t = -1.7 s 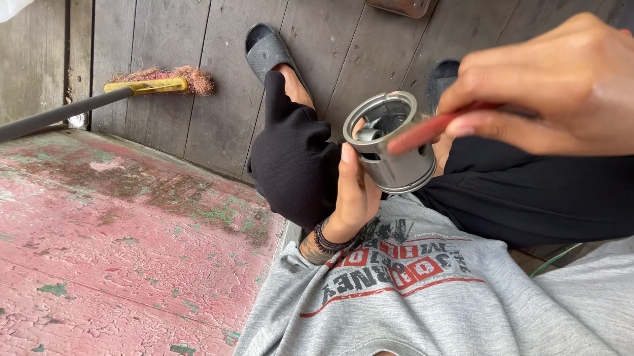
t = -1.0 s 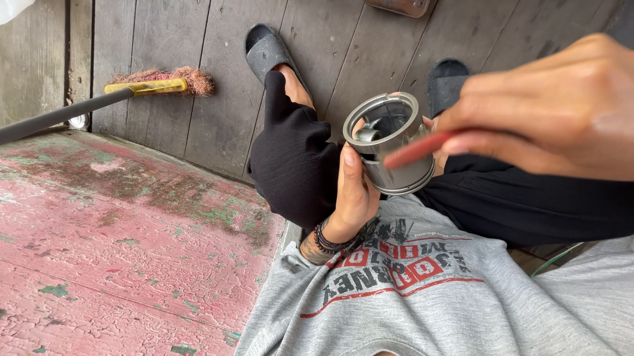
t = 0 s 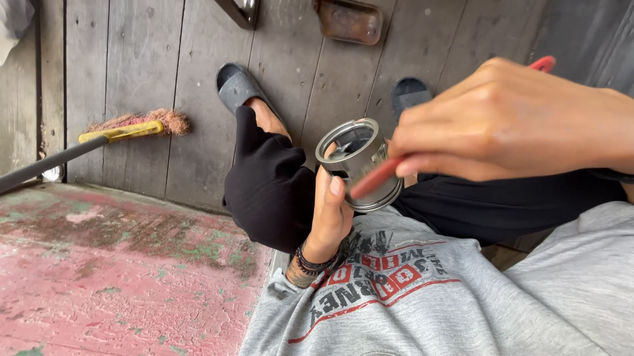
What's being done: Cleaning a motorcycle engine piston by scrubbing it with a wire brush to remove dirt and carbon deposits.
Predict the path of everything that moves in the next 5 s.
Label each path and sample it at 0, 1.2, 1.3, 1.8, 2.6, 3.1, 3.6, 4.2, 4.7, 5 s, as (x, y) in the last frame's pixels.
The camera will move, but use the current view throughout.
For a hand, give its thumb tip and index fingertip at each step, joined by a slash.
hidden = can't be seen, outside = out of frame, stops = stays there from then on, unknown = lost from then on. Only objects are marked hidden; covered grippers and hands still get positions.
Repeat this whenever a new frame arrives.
red-handled wire brush: (426, 145) (431, 141) (440, 170) (435, 171) (435, 158) (434, 153) (425, 150) (433, 173) (431, 161) (440, 174)
left hand: (338, 181)/(346, 138) (344, 180)/(367, 122) (347, 182)/(369, 123) (350, 192)/(367, 127) (339, 189)/(365, 123) (341, 179)/(366, 126) (340, 178)/(366, 125) (343, 179)/(368, 123) (346, 181)/(368, 124) (350, 181)/(369, 120)
right hand: (411, 169)/(414, 156) (428, 157)/(411, 152) (433, 188)/(426, 182) (427, 188)/(422, 183) (428, 173)/(425, 166) (432, 168)/(407, 151) (410, 167)/(430, 150) (424, 192)/(424, 176) (420, 178)/(430, 164) (431, 197)/(428, 176)

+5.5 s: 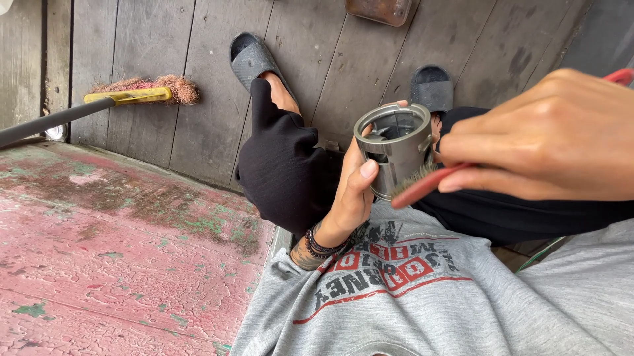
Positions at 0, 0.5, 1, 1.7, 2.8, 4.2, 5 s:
red-handled wire brush: (471, 163) (470, 157) (466, 166) (465, 140) (464, 144) (465, 138) (470, 169)
left hand: (377, 166)/(398, 105) (375, 171)/(402, 105) (372, 174)/(398, 105) (365, 163)/(399, 108) (353, 151)/(403, 108) (359, 152)/(400, 107) (362, 154)/(398, 107)
right hand: (459, 181)/(456, 160) (458, 177)/(462, 162) (455, 189)/(452, 169) (451, 151)/(469, 145) (450, 156)/(475, 151) (450, 151)/(471, 147) (457, 189)/(466, 173)

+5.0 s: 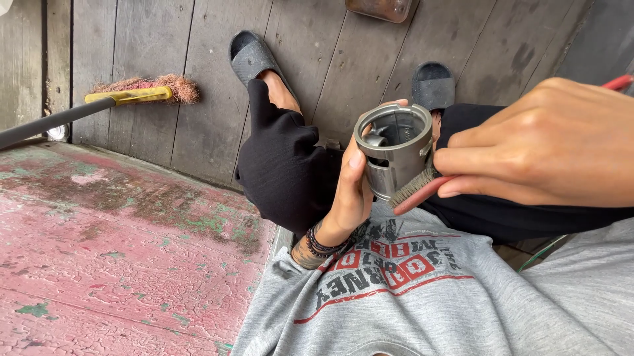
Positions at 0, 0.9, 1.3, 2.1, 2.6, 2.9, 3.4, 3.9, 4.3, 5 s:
metal engine piston: (394, 153) (394, 153) (397, 156) (391, 154) (391, 153) (391, 152) (386, 155) (388, 162) (388, 170) (353, 160)
red-handled wire brush: (473, 167) (472, 170) (475, 167) (464, 129) (466, 131) (475, 161) (475, 163) (476, 164) (468, 176) (456, 109)
left hand: (362, 152)/(399, 104) (364, 153)/(399, 105) (365, 154)/(403, 105) (357, 151)/(400, 105) (357, 150)/(400, 105) (360, 154)/(396, 105) (349, 151)/(396, 104) (351, 155)/(401, 112) (337, 167)/(401, 116) (300, 189)/(356, 112)
right hand: (459, 187)/(468, 171) (458, 190)/(464, 173) (461, 186)/(464, 171) (451, 139)/(471, 138) (456, 141)/(478, 139) (462, 185)/(473, 170) (460, 185)/(471, 170) (461, 189)/(475, 176) (455, 199)/(465, 184) (453, 134)/(457, 119)

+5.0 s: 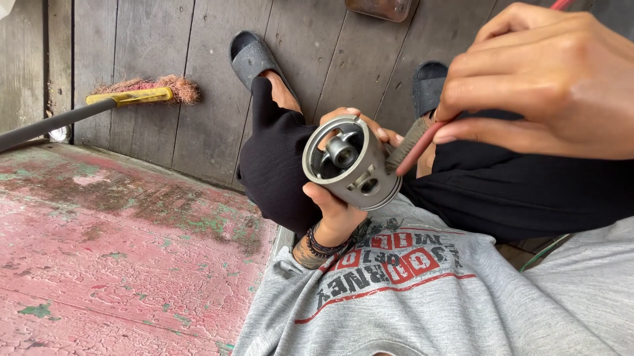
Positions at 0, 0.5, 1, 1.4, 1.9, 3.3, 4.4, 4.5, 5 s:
metal engine piston: (352, 162) (354, 149) (355, 149) (358, 151) (373, 153) (378, 156) (387, 139) (393, 145) (383, 165)
red-handled wire brush: (454, 112) (453, 105) (451, 119) (450, 112) (439, 143) (466, 87) (473, 92) (468, 100) (480, 132)
left hand: (299, 192)/(354, 115) (317, 181)/(348, 101) (324, 184)/(348, 103) (329, 182)/(352, 102) (345, 184)/(369, 104) (356, 184)/(382, 110) (349, 149)/(370, 96) (358, 158)/(375, 84) (352, 196)/(381, 110)
right hand: (451, 136)/(455, 122) (448, 132)/(454, 114) (442, 146)/(449, 132) (450, 133)/(451, 118) (431, 164)/(434, 152) (453, 132)/(474, 90) (443, 119)/(469, 93) (445, 123)/(462, 105) (467, 155)/(480, 142)

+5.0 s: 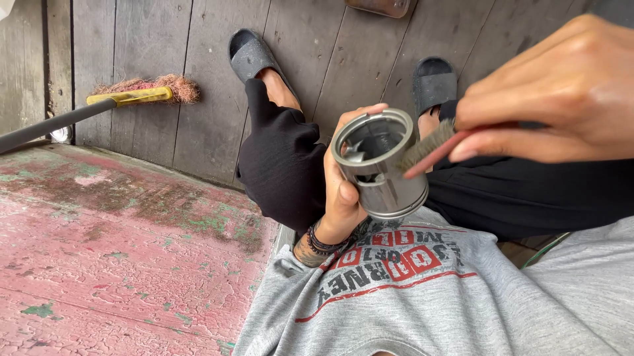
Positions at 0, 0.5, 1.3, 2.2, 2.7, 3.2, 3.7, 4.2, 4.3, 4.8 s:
metal engine piston: (380, 163) (378, 160) (381, 162) (384, 165) (382, 163) (379, 161) (378, 156) (385, 147) (383, 149) (395, 145)
red-handled wire brush: (478, 130) (478, 155) (471, 148) (475, 158) (469, 167) (472, 142) (461, 109) (464, 113) (468, 110) (458, 119)
left hand: (349, 195)/(379, 108) (349, 174)/(393, 107) (343, 156)/(393, 108) (339, 151)/(404, 114) (341, 149)/(404, 109) (337, 148)/(396, 109) (339, 148)/(389, 101) (344, 153)/(382, 94) (336, 152)/(377, 95) (374, 171)/(393, 104)
right hand: (466, 153)/(478, 140) (459, 180)/(481, 166) (456, 171)/(460, 159) (457, 184)/(479, 170) (454, 195)/(479, 180) (460, 166)/(466, 156) (449, 136)/(453, 117) (451, 150)/(455, 121) (447, 159)/(463, 122) (434, 165)/(449, 131)

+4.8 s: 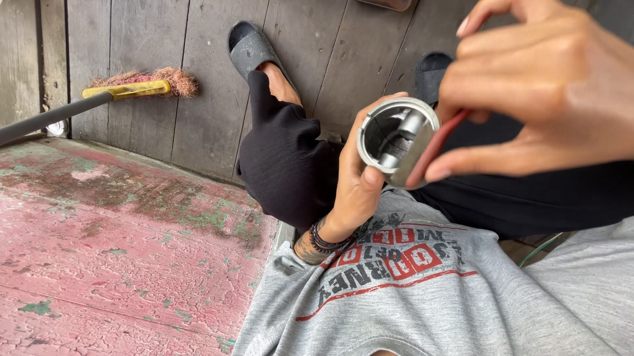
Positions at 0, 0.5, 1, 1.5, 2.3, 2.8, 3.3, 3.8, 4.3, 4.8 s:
metal engine piston: (398, 142) (391, 139) (386, 139) (389, 141) (381, 150) (371, 143) (370, 156) (377, 172) (367, 164) (401, 133)
red-handled wire brush: (464, 115) (464, 68) (460, 83) (456, 127) (462, 79) (447, 115) (451, 115) (459, 105) (463, 91) (465, 84)
left hand: (377, 169)/(395, 99) (358, 164)/(382, 94) (366, 170)/(381, 88) (375, 179)/(392, 91) (344, 171)/(386, 99) (332, 154)/(379, 94) (328, 159)/(391, 106) (326, 174)/(385, 88) (312, 172)/(363, 106) (337, 128)/(399, 100)
right hand: (438, 163)/(454, 127) (441, 128)/(480, 73) (428, 147)/(472, 84) (411, 194)/(454, 130) (427, 134)/(484, 78) (416, 179)/(448, 123) (428, 184)/(409, 131) (425, 178)/(454, 111) (438, 143)/(424, 54) (447, 99)/(431, 79)

